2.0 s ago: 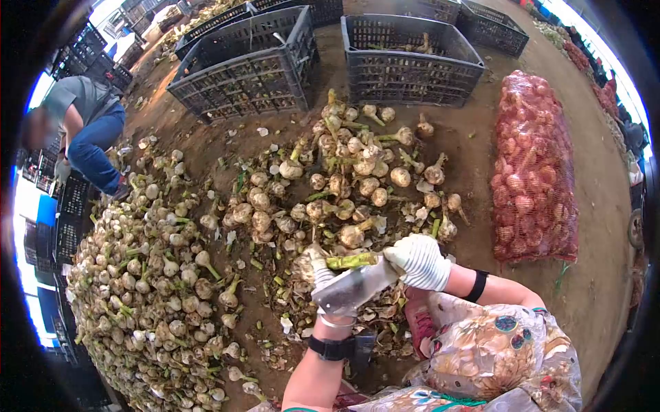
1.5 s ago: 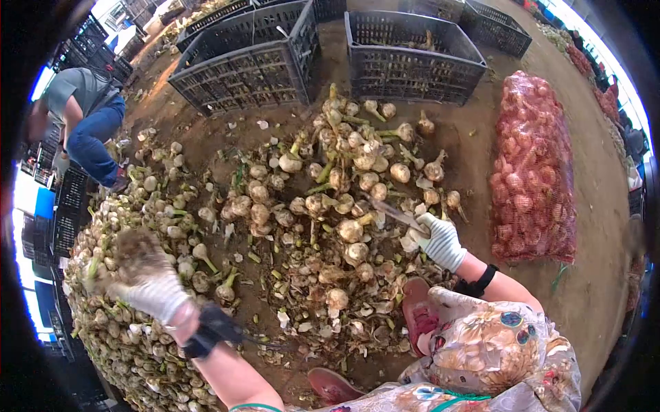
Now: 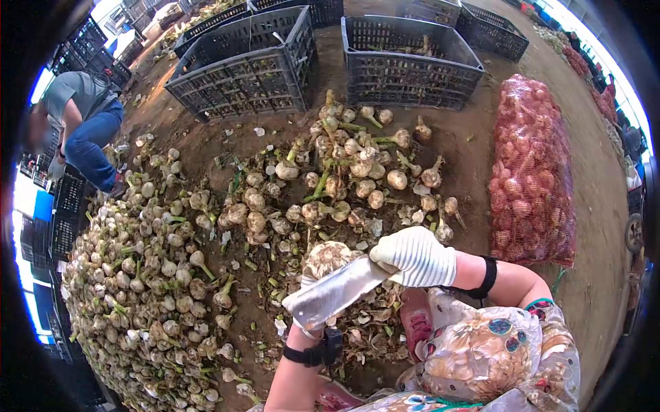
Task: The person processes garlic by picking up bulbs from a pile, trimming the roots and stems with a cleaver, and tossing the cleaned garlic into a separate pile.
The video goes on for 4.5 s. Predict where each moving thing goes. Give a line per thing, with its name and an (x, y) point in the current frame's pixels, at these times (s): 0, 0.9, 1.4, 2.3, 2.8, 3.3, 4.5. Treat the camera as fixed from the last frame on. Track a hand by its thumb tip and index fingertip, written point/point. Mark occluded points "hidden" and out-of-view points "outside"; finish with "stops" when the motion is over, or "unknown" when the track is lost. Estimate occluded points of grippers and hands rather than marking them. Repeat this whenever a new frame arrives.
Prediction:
steel cleaver: (335, 291) (346, 305) (384, 221) (343, 284) (374, 235) (341, 298) (343, 246)
garlic bulb with yellowish stem: (329, 260) (292, 256) (159, 266) hidden hidden hidden hidden
garlic bulb: (353, 261) (353, 261) (353, 261) (330, 265) (353, 289) (294, 260) hidden
left hand: (318, 278)/(335, 266) (293, 247)/(323, 248) (152, 261)/(177, 244) (332, 290)/(344, 267) (347, 285)/(355, 266) (293, 252)/(326, 243) (352, 292)/(346, 277)
right hand: (386, 272)/(389, 266) (387, 281)/(386, 278) (405, 234)/(410, 228) (383, 272)/(387, 268) (400, 254)/(404, 246) (377, 278)/(378, 272) (356, 284)/(354, 264)

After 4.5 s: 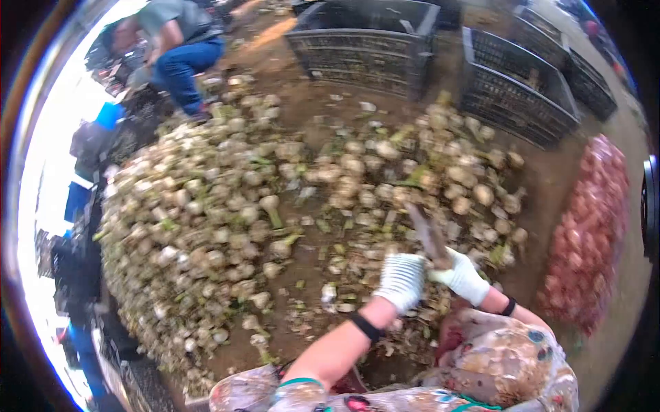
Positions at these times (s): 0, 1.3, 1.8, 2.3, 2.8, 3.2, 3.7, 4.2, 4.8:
steel cleaver: (428, 235) (414, 293) (457, 232) (439, 249) (416, 261) (417, 267) (410, 299) (449, 236) (430, 245)
garlic bulb: hidden (393, 236) (280, 200) hidden hidden hidden hidden hidden hidden
garlic bulb with dry stem: (416, 285) (416, 285) (416, 285) (397, 291) (411, 248) (417, 257) (396, 226) (351, 194) hidden
left hand: (419, 280)/(418, 265) (393, 223)/(419, 241) (279, 187)/(297, 187) (403, 278)/(382, 262) (408, 266)/(403, 246) (407, 272)/(413, 262) (388, 225)/(408, 232) (298, 180)/(322, 186) (365, 311)/(370, 280)
right hand: (428, 274)/(430, 255) (453, 282)/(456, 277) (470, 250)/(477, 246) (451, 269)/(460, 261) (450, 268)/(453, 262) (449, 267)/(454, 264) (447, 286)/(452, 281) (464, 253)/(472, 250) (446, 266)/(453, 255)

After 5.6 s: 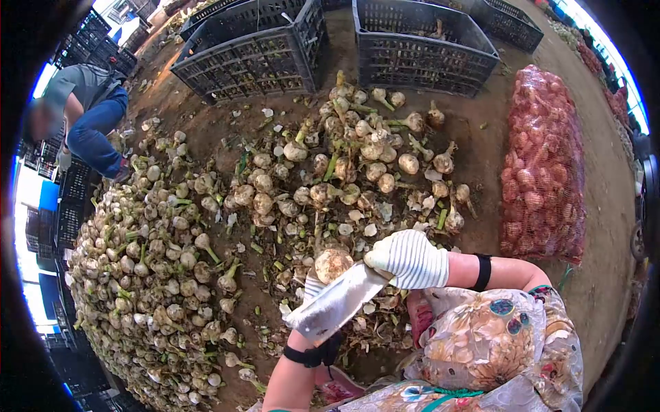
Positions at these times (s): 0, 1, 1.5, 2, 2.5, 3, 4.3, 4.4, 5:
steel cleaver: (335, 303) (329, 274) (362, 179) (345, 200) (337, 279) (363, 221) (363, 175) (367, 182) (379, 190)
garlic bulb: (333, 266) (297, 256) hidden hidden hidden hidden hidden hidden hidden
garlic bulb: hidden hidden hidden (346, 247) (335, 248) (344, 262) hidden hidden hidden
muddy garlic bulb: hidden hidden hidden hidden hidden hidden (330, 259) (353, 236) (339, 252)
left hand: (328, 281)/(350, 263) (310, 255)/(325, 246) (144, 277)/(160, 255) (357, 256)/(346, 239) (306, 256)/(339, 240) (332, 254)/(343, 247) (339, 259)/(335, 250) (354, 258)/(359, 242) (341, 256)/(336, 239)
right hand: (377, 273)/(382, 267) (371, 254)/(370, 249) (389, 192)/(395, 178) (353, 244)/(355, 231) (387, 259)/(385, 252) (392, 226)/(395, 222) (362, 217)/(366, 201) (360, 236)/(356, 215) (383, 238)/(385, 221)

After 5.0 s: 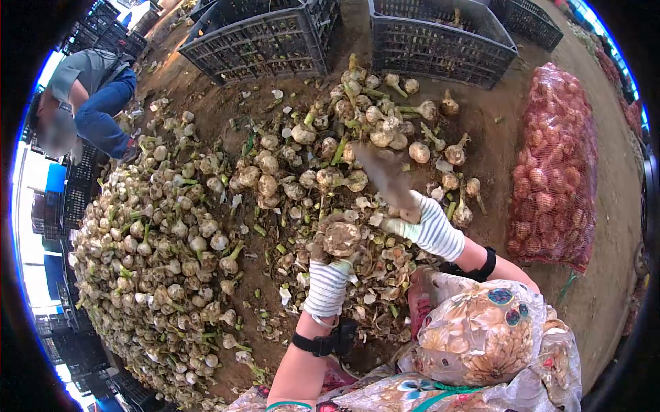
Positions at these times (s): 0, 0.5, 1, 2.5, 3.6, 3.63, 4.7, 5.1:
steel cleaver: (386, 177) (377, 193) (378, 187) (359, 269) (382, 219) (371, 244) (442, 166) (353, 233)
muddy garlic bulb: (341, 239) (352, 256) hidden hidden hidden hidden hidden hidden
garlic bulb with dry stem: (455, 154) (455, 154) (455, 154) (352, 238) (315, 232) (303, 229) (230, 242) hidden
left hand: (343, 244)/(339, 225) (323, 244)/(341, 232) (374, 259)/(364, 235) (345, 257)/(364, 238) (333, 229)/(332, 226) (326, 225)/(329, 225) (219, 245)/(233, 233) (387, 246)/(378, 227)
right hand: (387, 228)/(391, 209) (405, 212)/(408, 206) (378, 246)/(373, 223) (404, 247)/(407, 237) (409, 231)/(411, 224) (405, 243)/(404, 236) (446, 182)/(451, 170) (390, 227)/(392, 211)

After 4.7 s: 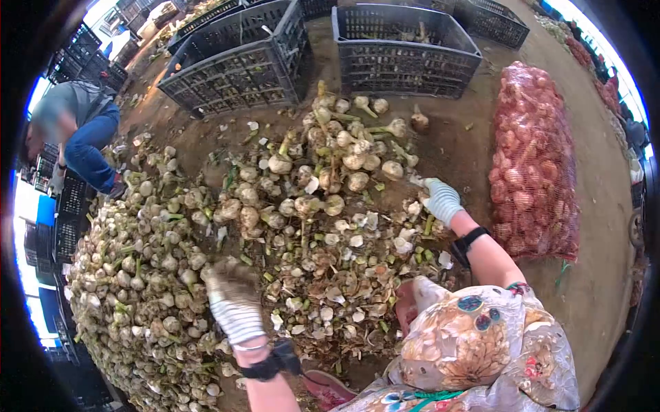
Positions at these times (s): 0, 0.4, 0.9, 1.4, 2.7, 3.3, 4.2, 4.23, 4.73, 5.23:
steel cleaver: (416, 181) (331, 256) (340, 299) (374, 218) (401, 178) (373, 228) (326, 306) (327, 306) (338, 307) (365, 222)
small garlic bulb: hidden hidden (334, 265) (321, 260) hidden hidden hidden hidden hidden hidden
garlic bulb with stem: (441, 225) (441, 225) (441, 225) hidden (374, 257) (355, 261) (327, 267) (327, 267) (335, 268) (346, 280)
left hand: (207, 276)/(219, 264) (367, 264)/(358, 248) (332, 280)/(339, 258) (320, 261)/(317, 250) (355, 267)/(346, 243) (319, 285)/(313, 261) (333, 299)/(332, 271) (328, 298)/(333, 271) (320, 270)/(353, 266) (355, 289)/(353, 270)
right hand: (421, 196)/(425, 183) (367, 246)/(367, 231) (382, 270)/(385, 264) (398, 235)/(403, 227) (406, 228)/(411, 213) (386, 254)/(392, 236) (372, 275)/(370, 269) (372, 275)/(371, 270) (382, 277)/(382, 273) (394, 236)/(399, 229)

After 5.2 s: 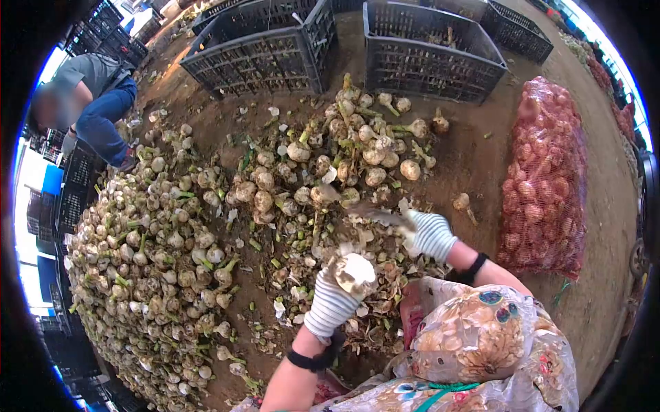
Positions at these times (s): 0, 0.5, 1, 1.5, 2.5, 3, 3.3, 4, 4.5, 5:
steel cleaver: (379, 216) (334, 279) (461, 166) (397, 190) (379, 238) (333, 271) (389, 190) (383, 138) (342, 280) (372, 210)
garlic bulb with stem: (354, 273) (299, 245) (84, 259) hidden hidden hidden hidden hidden hidden hidden
garlic bulb with thin brown stem: (461, 202) (461, 202) (464, 200) (368, 245) (327, 236) (305, 247) (291, 240) hidden hidden hidden
garlic bulb: hidden hidden hidden hidden hidden hidden hidden (377, 186) (343, 244) (343, 256)
left hand: (366, 281)/(365, 262) (305, 249)/(326, 245) (103, 263)/(120, 236) (385, 262)/(378, 233) (336, 238)/(333, 229) (322, 253)/(334, 243) (280, 230)/(314, 228) (352, 244)/(325, 201) (315, 258)/(350, 245) (337, 251)/(346, 243)
right hand: (407, 233)/(412, 227) (373, 262)/(375, 257) (467, 194)/(475, 190) (388, 240)/(385, 224) (399, 248)/(402, 239) (373, 249)/(376, 246) (403, 208)/(412, 204) (383, 188)/(380, 177) (393, 255)/(391, 249) (405, 223)/(407, 216)

